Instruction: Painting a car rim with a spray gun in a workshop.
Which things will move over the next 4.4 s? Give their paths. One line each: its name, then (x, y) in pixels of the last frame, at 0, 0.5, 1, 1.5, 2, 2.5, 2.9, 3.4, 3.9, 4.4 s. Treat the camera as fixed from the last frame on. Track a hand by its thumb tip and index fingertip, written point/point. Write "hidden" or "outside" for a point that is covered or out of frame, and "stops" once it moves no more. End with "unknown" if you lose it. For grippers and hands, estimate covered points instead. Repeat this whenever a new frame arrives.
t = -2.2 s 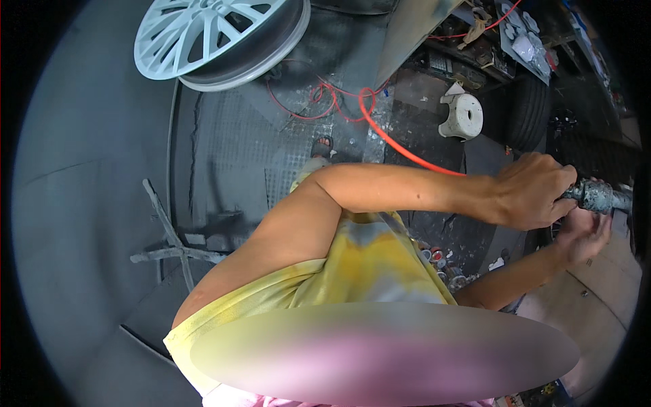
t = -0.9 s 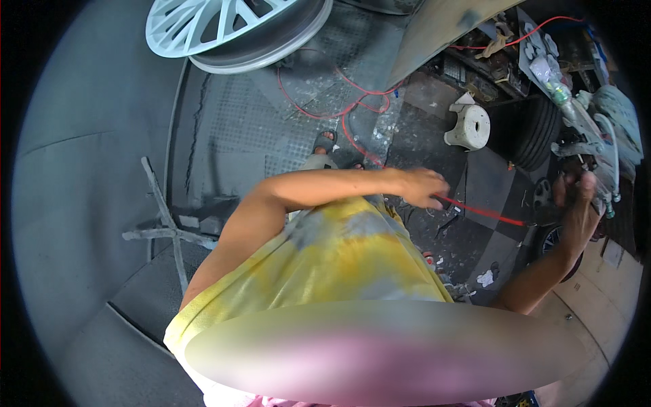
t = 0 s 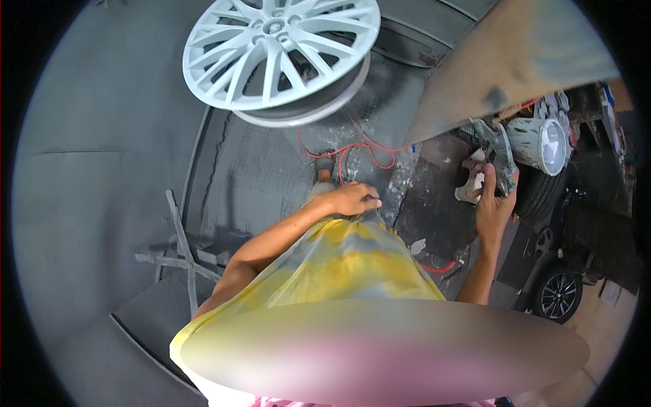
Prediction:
paint spray gun with cup: (506, 151) (409, 34) (321, 18) (319, 17) (319, 17) outside outside outside outside (314, 3)
white multi-spoke car rim: (277, 36) (277, 36) (287, 37) (287, 42) (286, 39) (281, 32) (281, 28) (291, 36) (291, 38) (291, 42)
red air hose: (351, 149) (332, 84) (289, 48) (285, 43) (296, 41) (267, 35) (262, 35) (260, 29) (262, 34) (251, 52)
left hand: (380, 206)/(374, 198) (281, 41)/(280, 41) (238, 52)/(229, 43) (240, 52)/(231, 51) (240, 53)/(230, 50) (244, 51)/(234, 54) (241, 36)/(237, 36) (274, 37)/(263, 22) outside (302, 9)/(300, 3)
right hand: (489, 168)/(495, 154) (398, 51)/(405, 45) (313, 33)/(320, 28) (312, 29)/(319, 26) (311, 27)/(319, 27) (298, 1)/(305, 1) (280, 4)/(289, 8) (275, 6)/(285, 8) (308, 4)/(317, 8) (307, 12)/(313, 17)

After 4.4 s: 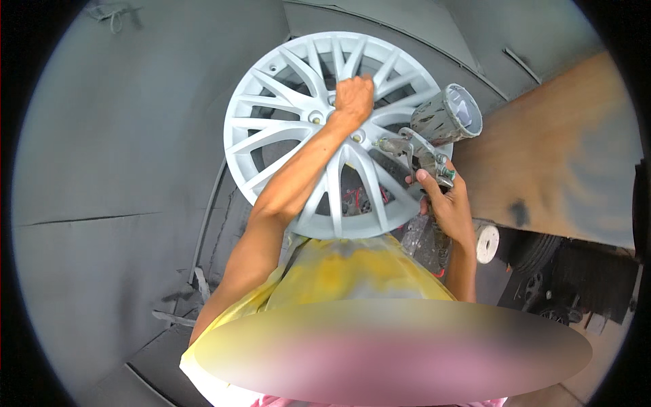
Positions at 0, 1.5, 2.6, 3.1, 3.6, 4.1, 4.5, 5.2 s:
paint spray gun with cup: (425, 151) (471, 280) (510, 201) (457, 179) (425, 190) (435, 184) (439, 187) (443, 185)
white multi-spoke car rim: (339, 120) (335, 163) (327, 178) (318, 164) (288, 153) (303, 155) (312, 160) (316, 161)
red air hose: (354, 195) (413, 300) (441, 312) (407, 275) (420, 239) (352, 235) (345, 229) (344, 220)
left hand: (365, 95)/(363, 87) (288, 182)/(260, 179) (200, 198)/(201, 193) (202, 134)/(204, 137) (202, 118)/(200, 119) (219, 102)/(212, 107) (226, 102)/(215, 106) (229, 103)/(221, 106)
right hand: (424, 170)/(420, 164) (462, 299)/(460, 286) (496, 214)/(490, 211) (434, 197)/(433, 191) (411, 200)/(419, 195) (409, 197)/(419, 192) (414, 203)/(409, 197) (419, 203)/(412, 197)

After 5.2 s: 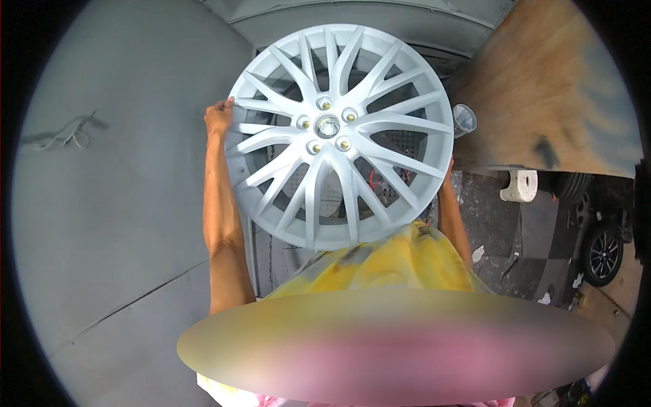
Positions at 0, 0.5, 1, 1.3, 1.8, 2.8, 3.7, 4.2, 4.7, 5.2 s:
paint spray gun with cup: (461, 125) (459, 128) (495, 184) (461, 219) (424, 235) (347, 213) (341, 210) stops
white multi-spoke car rim: (328, 127) (325, 123) (337, 143) (336, 145) (332, 143) (305, 130) (306, 131) (308, 135) (313, 132) (314, 136)
red air hose: (372, 180) (378, 177) (426, 222) (430, 246) (402, 261) (342, 246) (337, 242) (339, 243) (343, 243) (345, 243)
left hand: (232, 97)/(227, 103) (227, 115)/(220, 116) (373, 188)/(362, 174) (392, 198)/(379, 183) (365, 232)/(345, 227) (284, 209)/(279, 200) (276, 207)/(272, 200) (276, 210)/(276, 212) (272, 203)/(269, 199) (283, 210)/(284, 209)
right hand: (441, 148)/(433, 143) (439, 144)/(449, 135) (484, 205)/(482, 189) (454, 246)/(454, 228) (422, 264)/(420, 241) (351, 240)/(352, 224) (342, 236)/(344, 219) (342, 233)/(344, 217) stops

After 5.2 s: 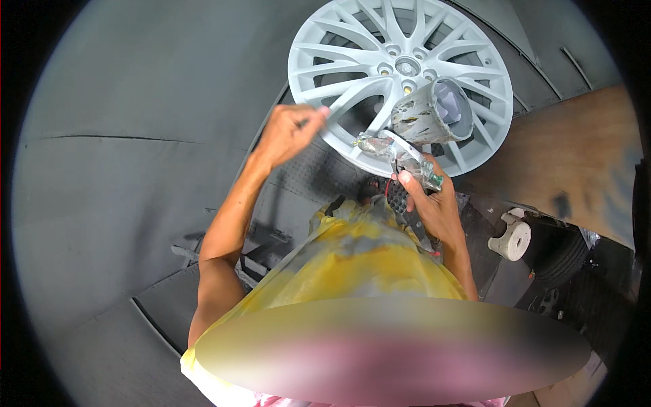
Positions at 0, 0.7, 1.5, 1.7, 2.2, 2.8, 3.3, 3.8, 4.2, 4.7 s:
paint spray gun with cup: (410, 150) (410, 148) (431, 150) (444, 166) (442, 182) (436, 213) (478, 234) (477, 243) (448, 246) (447, 237)
white multi-spoke car rim: (407, 69) (410, 72) (382, 80) (383, 80) (369, 79) (374, 94) (370, 104) (364, 101) (357, 95) (347, 92)
red air hose: (389, 187) (391, 189) (389, 154) (410, 141) (398, 169) (406, 199) (415, 216) (412, 224) (409, 229) (401, 221)
left hand: (329, 120)/(325, 124) (317, 111)/(316, 100) (357, 11)/(331, 1) (437, 29)/(417, 8) (449, 141)/(453, 110) (414, 138)/(396, 137) (385, 140)/(365, 143) (353, 141)/(339, 138) (330, 137)/(320, 133) (302, 132)/(298, 125)
right hand: (401, 173)/(401, 162) (403, 171)/(403, 159) (415, 169)/(427, 156) (422, 176)/(438, 167) (425, 193)/(440, 180) (425, 223)/(431, 215) (464, 240)/(469, 234) (464, 248)/(469, 240) (440, 256)/(444, 248) (435, 248)/(441, 241)

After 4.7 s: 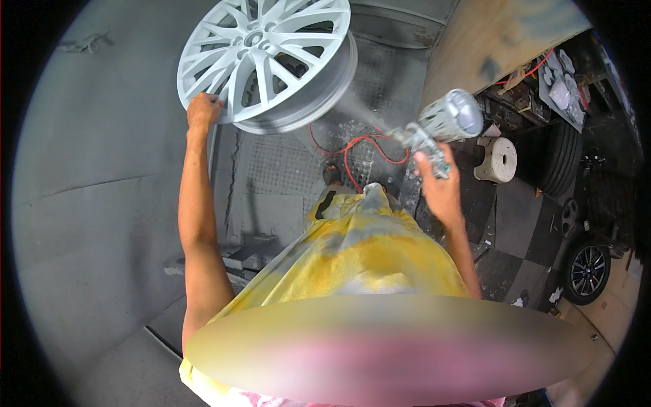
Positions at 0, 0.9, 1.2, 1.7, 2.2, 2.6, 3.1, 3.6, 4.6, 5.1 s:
paint spray gun with cup: (428, 137) (426, 134) (395, 157) (400, 151) (439, 122) (395, 139) (453, 111) (447, 119) (394, 144) (470, 107)
white multi-spoke car rim: (256, 46) (244, 59) (246, 55) (249, 47) (255, 32) (254, 34) (256, 31) (251, 38) (253, 31) (255, 28)
red air hose: (357, 139) (338, 148) (335, 153) (339, 146) (354, 131) (346, 139) (356, 129) (353, 137) (354, 133) (363, 128)
left hand: (221, 103)/(217, 99) (251, 94)/(239, 92) (241, 103)/(226, 96) (215, 100)/(207, 91) (235, 72)/(225, 64) (272, 73)/(256, 64) (246, 88)/(246, 71) (223, 98)/(222, 71) (273, 58)/(253, 57) (258, 62)/(242, 60)
right hand: (418, 156)/(424, 149) (413, 148)/(421, 141) (388, 177)/(393, 164) (393, 170)/(398, 160) (427, 139)/(434, 129) (387, 157)/(397, 144) (442, 124)/(446, 120) (430, 136)/(439, 127) (390, 162)/(395, 151) (457, 117)/(460, 114)

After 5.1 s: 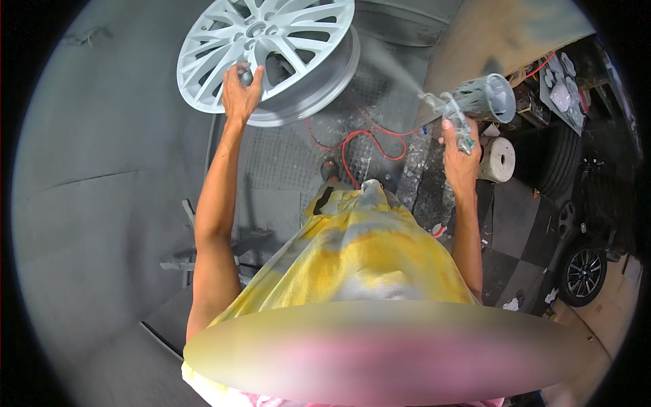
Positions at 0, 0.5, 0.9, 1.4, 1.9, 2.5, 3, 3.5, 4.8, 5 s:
paint spray gun with cup: (458, 114) (423, 126) (405, 142) (451, 116) (399, 134) (411, 133) (427, 136) (472, 66) (281, 15) (272, 25)
red air hose: (356, 133) (355, 138) (349, 135) (356, 129) (352, 129) (355, 130) (362, 126) (339, 114) (285, 102) (298, 101)
left hand: (262, 69)/(248, 67) (244, 78)/(226, 77) (227, 78)/(212, 77) (218, 75)/(205, 71) (206, 76)/(199, 72) (182, 80)/(173, 88) (280, 196)/(280, 202) (242, 156)/(245, 160) (262, 51)/(270, 35) (254, 68)/(265, 39)
right hand: (443, 124)/(448, 120) (413, 146)/(419, 138) (397, 158)/(403, 149) (435, 128)/(442, 121) (394, 151)/(402, 141) (405, 150)/(409, 142) (422, 150)/(425, 144) (458, 80)/(461, 76) (269, 34)/(285, 21) (263, 42)/(282, 30)

